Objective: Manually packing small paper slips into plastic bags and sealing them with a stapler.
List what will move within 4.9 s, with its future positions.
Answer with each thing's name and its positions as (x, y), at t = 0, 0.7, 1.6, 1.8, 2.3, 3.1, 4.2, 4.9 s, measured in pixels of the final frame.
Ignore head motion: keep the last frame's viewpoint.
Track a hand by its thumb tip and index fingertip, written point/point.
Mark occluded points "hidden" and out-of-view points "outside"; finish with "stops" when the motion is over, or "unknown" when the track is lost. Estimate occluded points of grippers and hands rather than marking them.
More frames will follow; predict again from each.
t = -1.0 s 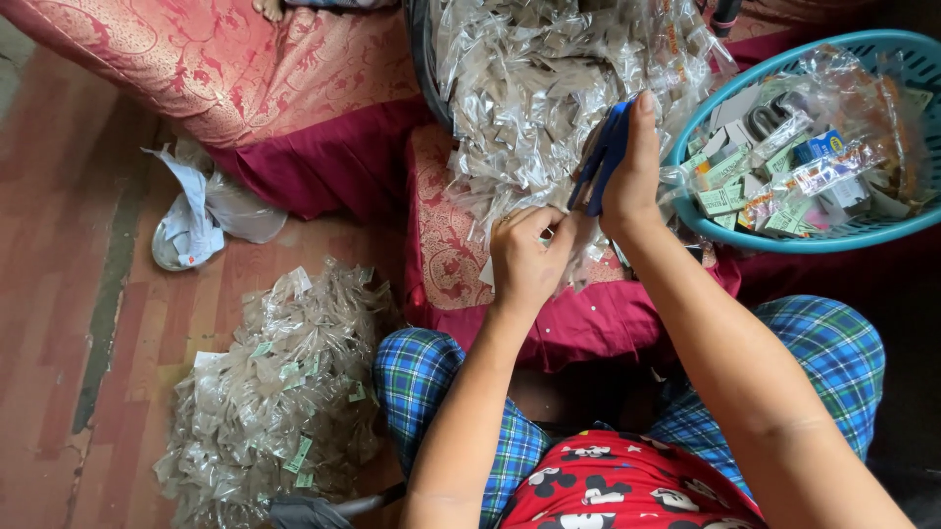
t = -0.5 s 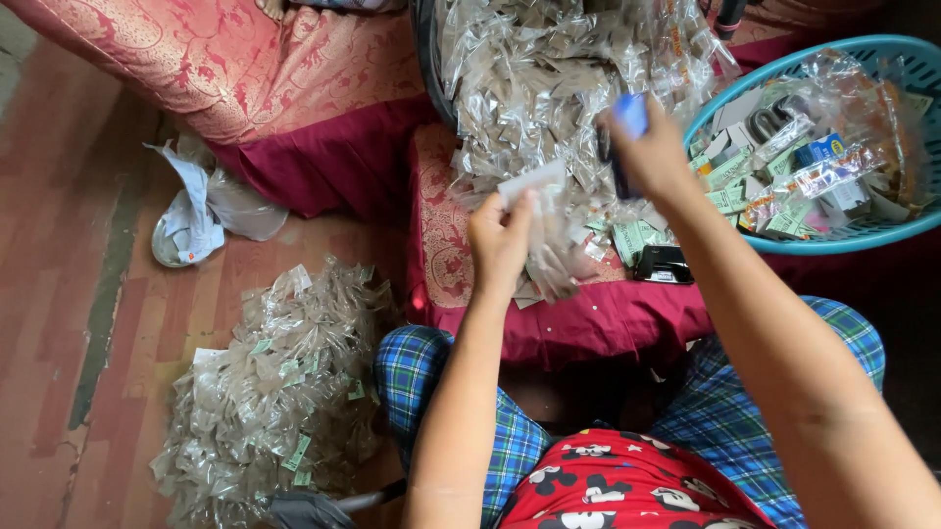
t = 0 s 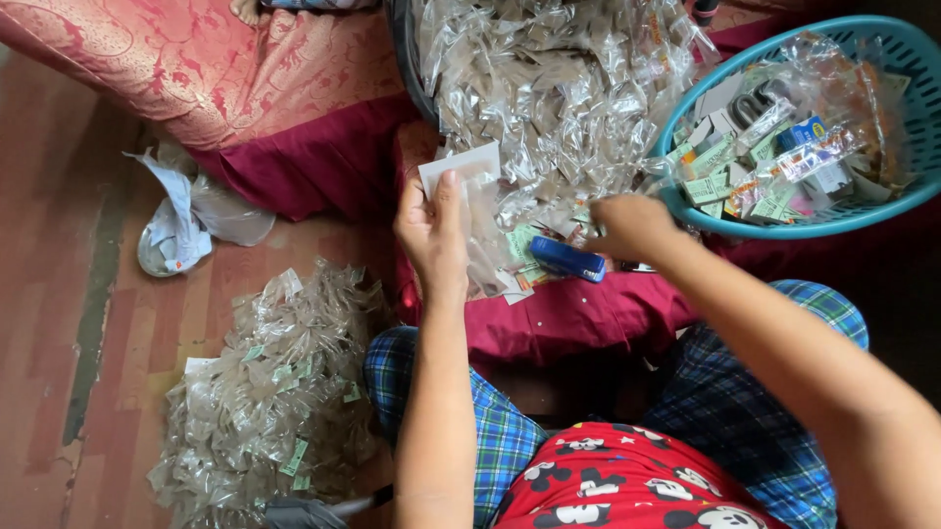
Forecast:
black hole punch: (629, 260) (627, 232) (594, 238) (598, 234) (635, 264) (641, 259) stops
bunch of plastic packets with white header card: (476, 220) (519, 228) (540, 245) (543, 247) (423, 200) hidden hidden hidden
small clear plastic packet: hidden hidden hidden hidden hidden hidden (583, 181) (560, 211)
left hand: (454, 164)/(457, 187) (506, 183)/(509, 189) (543, 195)/(551, 206) (545, 197)/(554, 206) (355, 187)/(355, 185) (536, 181)/(496, 123) (565, 196)/(583, 208) (548, 182)/(556, 186)
right hand: (581, 251)/(601, 230) (631, 236)/(634, 169) (595, 223)/(578, 203) (599, 233)/(579, 197) (642, 260)/(617, 243) (580, 129)/(591, 139) (604, 141)/(602, 142) (567, 205)/(561, 213)

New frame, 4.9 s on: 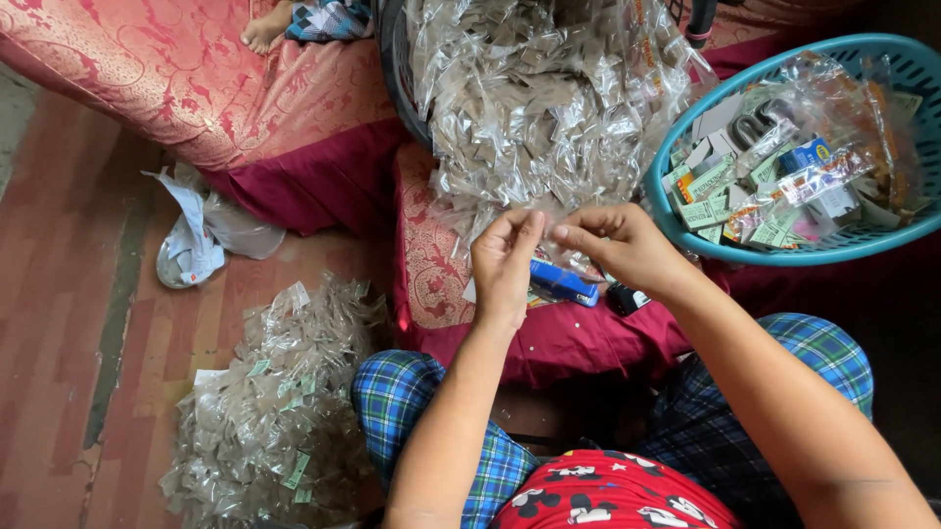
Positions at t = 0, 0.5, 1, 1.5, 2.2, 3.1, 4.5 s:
small clear plastic packet: (550, 242) (559, 239) (558, 238) (516, 234) (508, 242) (547, 271) (561, 251)
left hand: (537, 213)/(546, 217) (539, 213)/(536, 184) (555, 226)/(535, 177) (518, 205)/(524, 205) (513, 213)/(521, 214) (557, 225)/(560, 233) (573, 231)/(581, 226)
right hand: (556, 237)/(551, 244) (559, 214)/(602, 135) (557, 210)/(561, 202) (646, 186)/(638, 171) (605, 144)/(586, 123) (600, 182)/(583, 186) (580, 202)/(580, 214)

